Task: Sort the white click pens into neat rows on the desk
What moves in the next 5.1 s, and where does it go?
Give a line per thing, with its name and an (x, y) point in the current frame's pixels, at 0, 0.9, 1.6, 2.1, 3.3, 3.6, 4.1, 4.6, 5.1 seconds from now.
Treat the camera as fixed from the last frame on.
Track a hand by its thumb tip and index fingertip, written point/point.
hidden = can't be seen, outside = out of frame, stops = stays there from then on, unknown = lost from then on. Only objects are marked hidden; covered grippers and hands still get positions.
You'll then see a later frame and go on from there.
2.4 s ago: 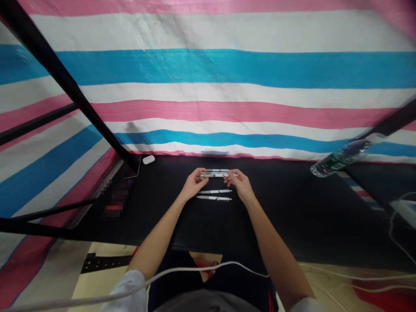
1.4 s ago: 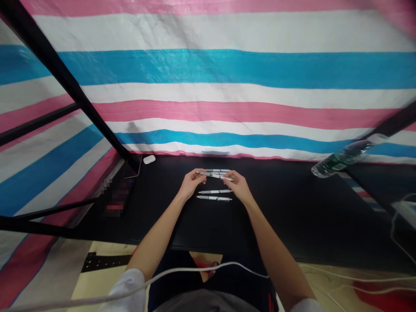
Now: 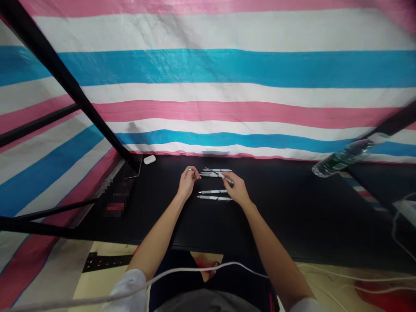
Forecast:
white click pen: (222, 176) (221, 180) (237, 171) (235, 172) (238, 169) (237, 173) (239, 172) (238, 173) (228, 176)
grey pen grip section: (190, 170) (202, 177) (189, 170) (189, 170) (190, 170) (191, 171) (191, 171) (192, 171) (200, 175)
left hand: (196, 169)/(195, 170) (210, 176)/(210, 176) (197, 166)/(197, 168) (198, 166)/(198, 168) (199, 168)/(199, 169) (199, 168)/(199, 169) (200, 168)/(199, 169) (200, 168)/(200, 170) (207, 174)/(209, 173)
right hand: (224, 178)/(219, 175) (220, 181)/(214, 177) (245, 166)/(233, 166) (233, 171)/(234, 168) (235, 171)/(236, 167) (232, 173)/(234, 172) (237, 169)/(235, 164) (237, 169)/(235, 168) (220, 178)/(221, 176)

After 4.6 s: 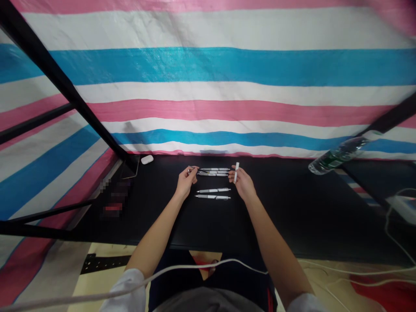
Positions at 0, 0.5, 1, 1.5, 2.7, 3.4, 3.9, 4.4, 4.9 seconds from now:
white click pen: (236, 172) (226, 175) (234, 172) (237, 173) (240, 172) (238, 172) (236, 173) (241, 172) (240, 173)
grey pen grip section: (190, 171) (198, 174) (198, 174) (195, 174) (191, 172) (193, 173) (196, 171) (198, 173) (201, 167)
left hand: (198, 168)/(198, 169) (205, 173)/(207, 172) (206, 174)/(207, 170) (204, 172)/(203, 169) (199, 169)/(198, 169) (202, 170)/(201, 171) (202, 169)/(203, 166) (198, 168)/(199, 165) (196, 167)/(195, 165)
right hand: (235, 168)/(233, 167) (218, 177)/(219, 175) (225, 172)/(225, 171) (229, 169)/(231, 170) (232, 169)/(233, 169) (229, 170)/(230, 170) (229, 171)/(229, 171) (233, 169)/(235, 168) (233, 169)/(234, 168)

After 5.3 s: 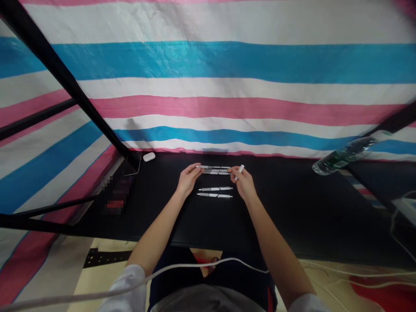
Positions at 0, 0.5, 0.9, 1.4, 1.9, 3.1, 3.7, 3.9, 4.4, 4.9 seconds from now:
white click pen: (240, 172) (232, 170) (229, 172) (225, 172) (219, 170) stops
left hand: (200, 167)/(199, 164) (202, 168)/(201, 166) (199, 167)/(198, 164) (202, 168)/(201, 166) (203, 169)/(203, 167) stops
right hand: (232, 169)/(233, 169) (227, 172)/(228, 166) (228, 172)/(227, 170) (228, 175)/(223, 169) (228, 171)/(228, 169) (229, 169)/(230, 172) (230, 170)/(231, 171) stops

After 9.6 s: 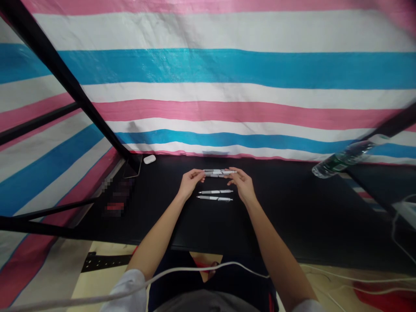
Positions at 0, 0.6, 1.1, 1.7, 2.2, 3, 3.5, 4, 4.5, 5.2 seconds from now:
white click pen: (218, 172) (241, 176) (243, 177) (245, 176) (237, 176) (219, 176) (218, 175) (220, 174) (225, 175) (240, 177)
grey pen grip section: (209, 172) (232, 182) (232, 180) (233, 179) (226, 179) (209, 178) (209, 175) (211, 175) (215, 175) (229, 181)
left hand: (205, 173)/(205, 173) (200, 168)/(205, 169) (201, 169)/(206, 172) (201, 169)/(206, 173) (208, 175)/(210, 176) (211, 180)/(211, 177) (210, 176)/(209, 173) (210, 178)/(209, 173) (212, 179)/(211, 173) (207, 174)/(210, 175)
right hand: (231, 172)/(229, 168) (256, 166)/(253, 164) (266, 167)/(260, 177) (267, 168)/(260, 178) (255, 166)/(252, 175) (232, 171)/(228, 173) (233, 170)/(228, 172) (235, 169)/(230, 172) (243, 166)/(237, 172) (261, 168)/(255, 178)

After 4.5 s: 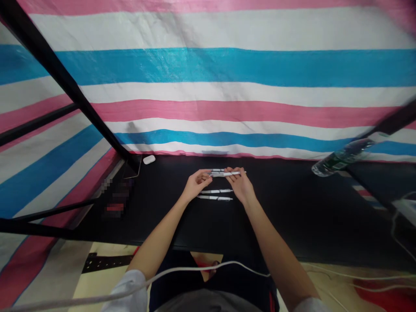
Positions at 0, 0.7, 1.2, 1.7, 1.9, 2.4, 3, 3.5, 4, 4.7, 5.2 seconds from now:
white click pen: (225, 174) (240, 177) (229, 181) (219, 183) (217, 184) (216, 188) stops
grey pen grip section: (215, 175) (229, 180) (220, 184) (210, 184) (209, 185) (208, 188) (207, 190) stops
left hand: (212, 179)/(211, 173) (207, 173)/(210, 174) (218, 188)/(220, 182) (211, 183)/(212, 184) (211, 186)/(211, 186) (217, 195)/(218, 185) (218, 201)/(220, 191) (204, 178)/(205, 173) (201, 180)/(204, 178) (206, 174)/(206, 173) (207, 176)/(206, 173)
right hand: (243, 165)/(237, 172) (260, 167)/(255, 177) (245, 168)/(245, 179) (226, 180)/(226, 181) (225, 185)/(224, 185) (224, 186)/(222, 187) (224, 185)/(223, 189) (235, 177)/(233, 175) (228, 180)/(226, 177) (231, 171)/(229, 177) (232, 171)/(229, 173)

